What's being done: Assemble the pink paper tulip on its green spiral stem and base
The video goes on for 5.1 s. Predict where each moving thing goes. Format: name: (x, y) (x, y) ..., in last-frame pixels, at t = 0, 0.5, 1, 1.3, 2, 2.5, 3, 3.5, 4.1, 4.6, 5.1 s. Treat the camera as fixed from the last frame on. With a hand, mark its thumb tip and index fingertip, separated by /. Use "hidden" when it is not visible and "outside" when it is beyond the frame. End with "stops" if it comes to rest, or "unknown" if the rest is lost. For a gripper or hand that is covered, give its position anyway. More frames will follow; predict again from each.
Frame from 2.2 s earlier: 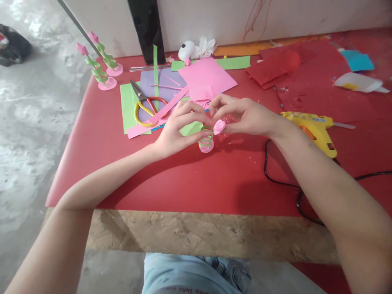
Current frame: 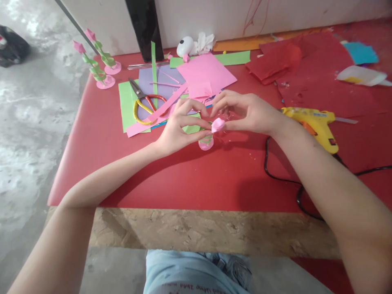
yellow hot glue gun: (314, 123) (314, 123) (333, 117) (368, 103) (238, 151) (243, 152) (246, 152) (248, 152) (255, 149) (256, 149) (264, 148)
right hand: (214, 130)/(211, 120) (326, 128)/(329, 122) (318, 132)/(327, 129) (331, 133)/(345, 123) (238, 159)/(269, 159) (248, 159)/(271, 147) (252, 161)/(274, 148) (252, 160)/(273, 145) (254, 160)/(278, 145) (253, 160)/(277, 144) (251, 160)/(281, 148)

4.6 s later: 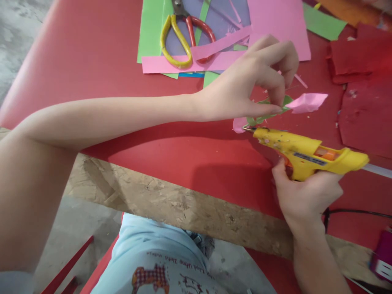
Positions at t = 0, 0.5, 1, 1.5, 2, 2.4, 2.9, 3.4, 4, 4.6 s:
yellow hot glue gun: (306, 153) (319, 156) (316, 149) (313, 144) (328, 133) (389, 123) outside stops
left hand: (273, 111)/(261, 112) (272, 107)/(257, 113) (272, 108)/(257, 111) (269, 107)/(257, 110) (270, 105)/(260, 108) (271, 105)/(260, 109) (270, 107)/(260, 109) (275, 108)/(261, 111) (292, 101)/(280, 96) (287, 106)/(289, 102)
right hand: (277, 162)/(312, 155) (278, 161)/(316, 160) (275, 158)/(314, 162) (279, 155)/(302, 164) (289, 157)/(311, 151) (340, 139)/(352, 143) (303, 110)/(299, 104) (286, 109)/(288, 108) (278, 106)/(281, 102) (281, 107)/(283, 104)

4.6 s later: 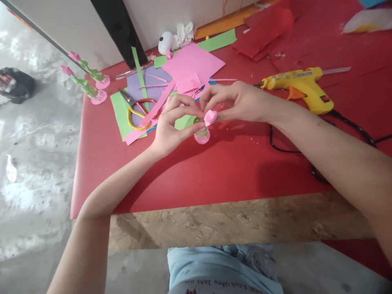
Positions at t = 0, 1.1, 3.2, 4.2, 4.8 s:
yellow hot glue gun: (303, 85) (303, 85) (300, 80) (265, 120) (255, 131)
right hand: (204, 123)/(205, 120) (201, 121)/(204, 112) (301, 99)/(308, 92) (244, 142)/(270, 128) (248, 142)/(265, 137)

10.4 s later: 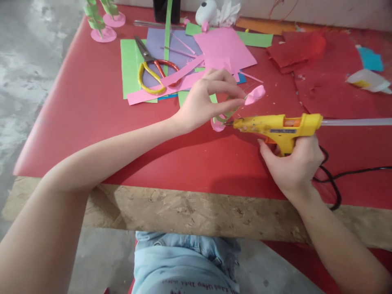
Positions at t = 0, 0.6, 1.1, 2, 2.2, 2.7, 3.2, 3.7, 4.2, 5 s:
yellow hot glue gun: (282, 129) (288, 111) (261, 98) (254, 98) (257, 95) stops
left hand: (247, 102)/(240, 102) (241, 102)/(241, 100) (238, 104)/(239, 101) (235, 106)/(244, 102) (234, 106)/(244, 101) (235, 106)/(242, 102) (236, 108)/(242, 100) stops
right hand: (259, 142)/(282, 131) (259, 135)/(295, 131) (252, 125)/(275, 111) (249, 119)/(266, 108) (252, 118)/(268, 108) (256, 116)/(276, 108) stops

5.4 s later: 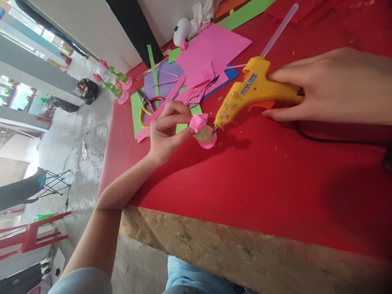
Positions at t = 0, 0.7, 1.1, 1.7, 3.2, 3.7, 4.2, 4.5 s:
yellow hot glue gun: (252, 87) (252, 89) (252, 88) (243, 99) hidden hidden outside hidden
right hand: (267, 111)/(281, 96) (268, 116)/(283, 98) (267, 113)/(282, 96) (263, 128)/(272, 120) unknown

